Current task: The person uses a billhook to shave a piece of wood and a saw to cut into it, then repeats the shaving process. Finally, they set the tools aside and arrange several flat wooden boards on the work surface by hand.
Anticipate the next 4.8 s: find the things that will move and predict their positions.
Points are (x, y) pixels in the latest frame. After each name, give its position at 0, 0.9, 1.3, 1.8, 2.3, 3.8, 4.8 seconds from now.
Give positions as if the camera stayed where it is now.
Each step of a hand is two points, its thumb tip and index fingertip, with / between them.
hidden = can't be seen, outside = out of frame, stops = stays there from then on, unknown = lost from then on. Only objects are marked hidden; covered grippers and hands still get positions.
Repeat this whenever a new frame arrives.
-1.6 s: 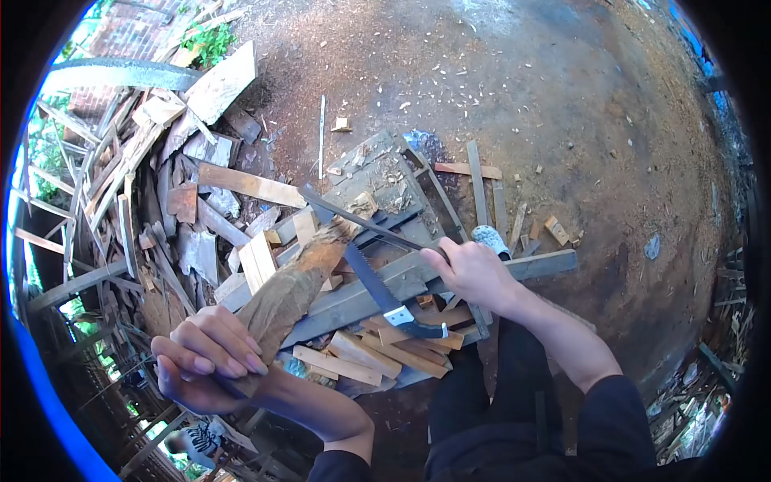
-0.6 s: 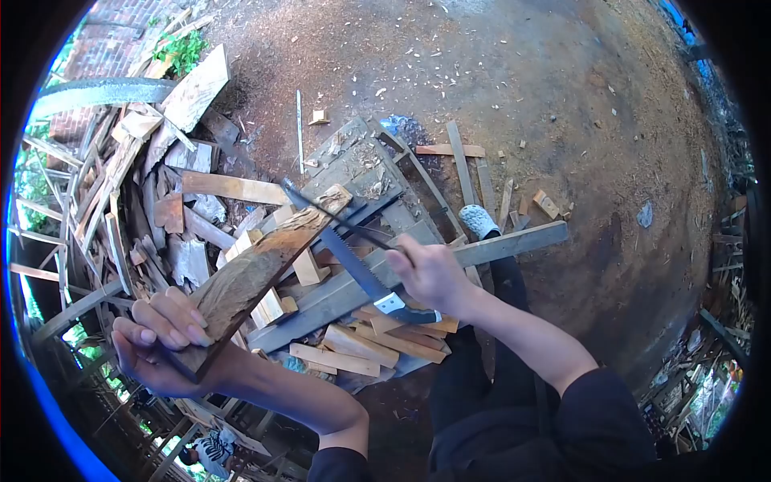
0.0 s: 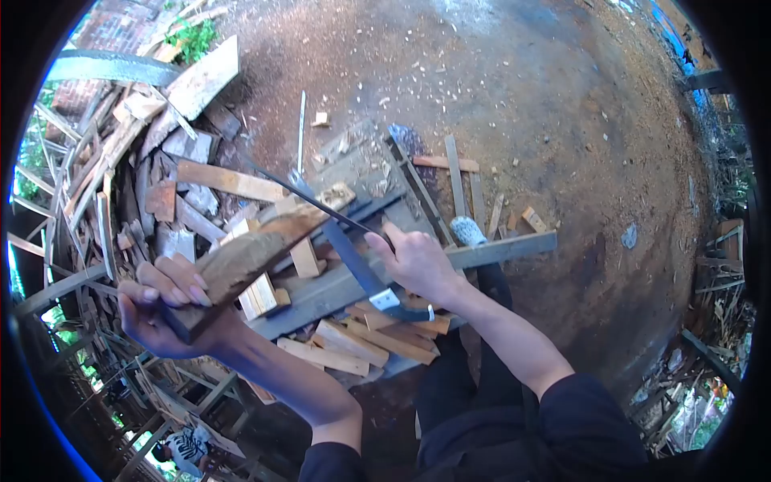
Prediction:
long rough piece of wood: (271, 241) (257, 253) (264, 256) (258, 256) (241, 267) (236, 475) (358, 414)
long-handled curved billhook: (355, 224) (370, 218) (375, 217) (346, 199) (337, 194) (330, 287) (332, 339)
left hand: (120, 304)/(154, 301) (118, 290)/(154, 287) (122, 312)/(161, 310) (118, 308)/(157, 305) (121, 318)/(155, 310) outside (293, 460)/(292, 447)
right hand: (374, 239)/(394, 249) (378, 225)/(395, 235) (386, 223)/(403, 232) (362, 209)/(381, 220) (352, 214)/(377, 233) (331, 303)/(352, 295) (445, 316)/(427, 268)

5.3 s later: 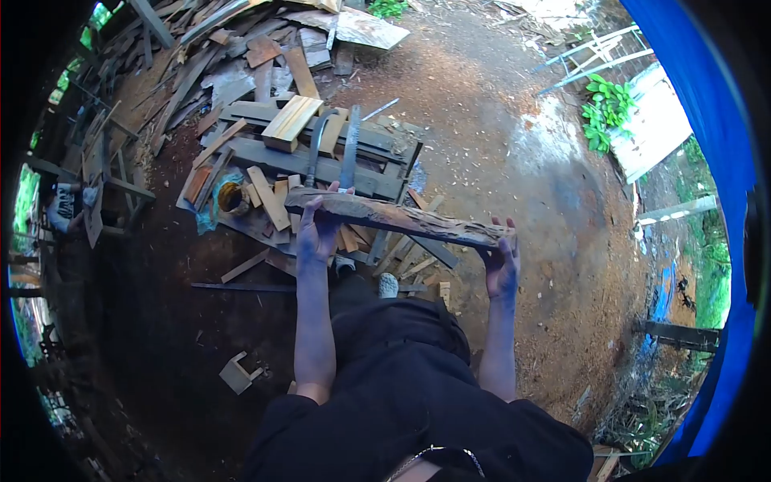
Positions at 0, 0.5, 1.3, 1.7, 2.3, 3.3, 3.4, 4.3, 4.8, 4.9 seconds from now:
long rough piece of wood: (401, 218) (406, 229) (356, 251) (382, 201) (351, 196) (309, 174) (308, 173) (355, 137) (351, 143) (351, 143)
long-handled curved billhook: (312, 169) (312, 169) (312, 169) (311, 186) (279, 174) (252, 181) stops
hand saw with black handle: (348, 163) (348, 163) (348, 163) (348, 163) (348, 163) (348, 163) (348, 163) (392, 185) (397, 177) (397, 178)
left hand: (319, 197)/(333, 183) (348, 213)/(354, 199) (309, 225)/(313, 231) (312, 227)/(297, 218) (284, 228)/(272, 219) (308, 211)/(302, 202) (308, 211)/(301, 202) (338, 170)/(335, 156) (315, 169)/(310, 164) (306, 179)/(304, 180)
right hand: (505, 239)/(511, 219) (513, 245)/(512, 226) (391, 266)/(398, 242) (372, 225)/(376, 236) (336, 214)/(349, 224) (325, 184)/(330, 191) (339, 192)/(347, 197) (376, 234)/(391, 227) (388, 228)/(402, 218) (387, 227)/(401, 217)

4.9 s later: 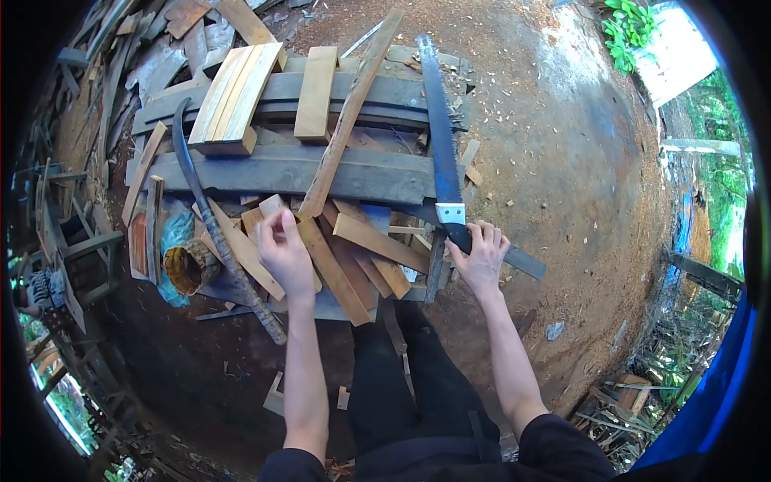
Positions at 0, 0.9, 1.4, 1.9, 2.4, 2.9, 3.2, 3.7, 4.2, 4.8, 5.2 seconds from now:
flat brown board: (382, 243) (303, 124) (299, 108) (298, 103) stops
flat brown board with dark stains: hidden (371, 246) (371, 246) (371, 246) (371, 246) (365, 237) (353, 242) (282, 127) (288, 128) (285, 122) (289, 127)
left hand: (295, 212)/(290, 211) (251, 111)/(258, 112) (254, 95)/(258, 96) (301, 103)/(277, 111) (282, 145)/(279, 147) (362, 248)/(353, 246) (357, 252)/(360, 250) (255, 119)/(265, 123) (267, 119)/(270, 123) (270, 119)/(268, 121) (270, 117)/(275, 119)
right hand: (450, 245)/(471, 226) (388, 151)/(395, 142) (351, 113)/(361, 112) (369, 111)/(362, 122) (362, 119)/(362, 129) (376, 266)/(390, 238) (376, 275)/(386, 241) (362, 108)/(366, 106) (347, 118)/(367, 103) (339, 122)/(343, 112) (355, 108)/(364, 103)

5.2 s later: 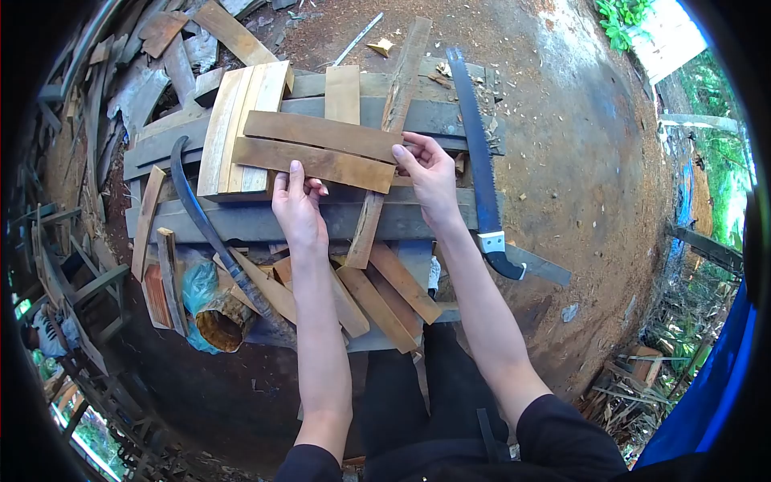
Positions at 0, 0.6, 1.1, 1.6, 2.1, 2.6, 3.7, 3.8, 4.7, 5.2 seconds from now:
flat brown board: (324, 134) (322, 135) (327, 141) (327, 141) (327, 141) (327, 141) (307, 136) (303, 140) (296, 140) (308, 141)
flat brown board with dark stains: (313, 163) (315, 162) (325, 182) (313, 191) (314, 172) (312, 167) (308, 163) (311, 162) (313, 169) (313, 169)
flat orange-brown board: (405, 283) (405, 283) (405, 283) (405, 283) (405, 283) (395, 273) (299, 198) (297, 197) (287, 198) (296, 202)
left hand: (296, 161)/(300, 160) (296, 161)/(303, 164) (310, 189)/(307, 173) (310, 208)/(318, 173) (306, 191)/(303, 153) (391, 298)/(383, 291) (288, 201)/(297, 201) (288, 200)/(296, 201) (286, 204)/(294, 195) (295, 259)/(280, 260)
right hand: (396, 146)/(401, 135) (397, 156)/(402, 146) (368, 215)/(390, 176) (391, 194)/(385, 204) (376, 185)/(394, 201) (401, 292)/(414, 268) (318, 159)/(328, 120) (315, 161)/(327, 118) (317, 164)/(313, 151) (317, 162)/(309, 153)

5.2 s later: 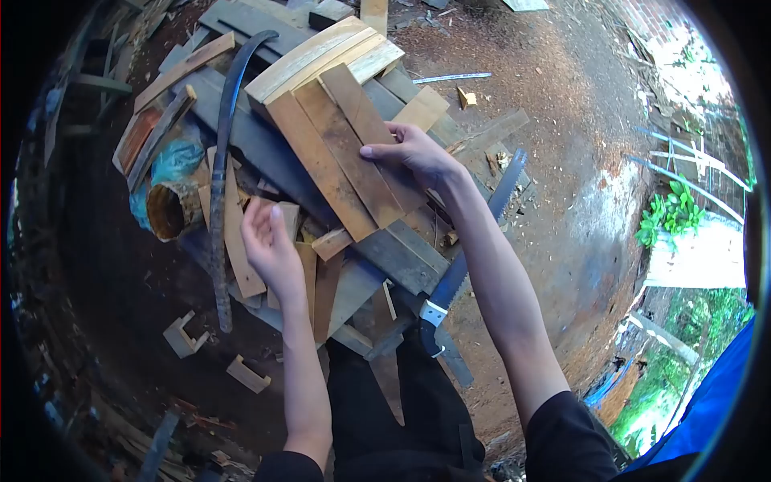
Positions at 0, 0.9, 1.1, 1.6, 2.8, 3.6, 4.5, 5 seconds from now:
flat reddish-brown board: (326, 295) (326, 295) (326, 295) (339, 295) (289, 194) stops
left hand: (281, 209)/(266, 200) (336, 293)/(311, 275) (344, 290)/(323, 269) (355, 307)/(330, 296) (284, 154)/(265, 149) (291, 156)/(268, 147) (294, 155)/(270, 143) (291, 155)/(273, 142)
right hand: (364, 151)/(360, 138) (360, 156)/(354, 136) (356, 158)/(350, 137) (355, 157)/(349, 137) (354, 156)/(349, 136) (351, 145)/(350, 139) (346, 151)/(345, 142) (344, 151)/(345, 142)

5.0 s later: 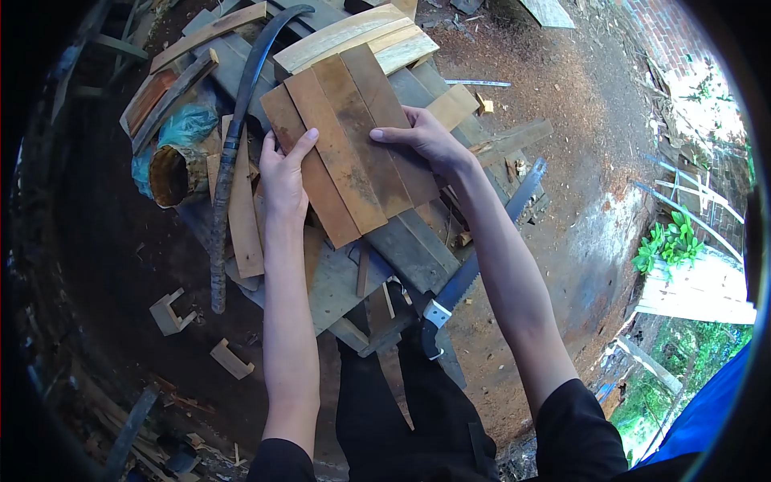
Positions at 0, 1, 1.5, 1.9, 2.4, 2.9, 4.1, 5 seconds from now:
flat brown board: (389, 118) (421, 106) (420, 105) (418, 105) (417, 105) (414, 106) (412, 110) (386, 125)
flat brown board with dark stains: (361, 133) (395, 121) (394, 121) (394, 121) (391, 120) (386, 122) (385, 126) (355, 138)
flat orange-brown board: (334, 152) (368, 136) (369, 136) (368, 136) (365, 137) (362, 140) (360, 142) (327, 153)
flat reddish-brown board: (310, 169) (341, 150) (342, 150) (341, 150) (341, 153) (338, 154) (334, 158) (305, 167)
flat yellowish-brown board: (312, 255) (312, 255) (307, 274) (286, 217) (311, 160) (310, 165) (237, 226) (239, 209)
left hand: (315, 129)/(296, 116) (269, 188)/(267, 188) (318, 286)/(293, 270) (285, 202)/(264, 192) (305, 135)/(293, 129) (324, 144)/(301, 129) (238, 190)/(191, 193) (337, 175)/(308, 141)
right hand: (372, 133)/(371, 125) (405, 118)/(403, 111) (405, 118)/(404, 110) (405, 118)/(401, 109) (404, 118)/(399, 109) (400, 121)/(396, 109) (395, 120)/(393, 112) (365, 135)/(362, 123)

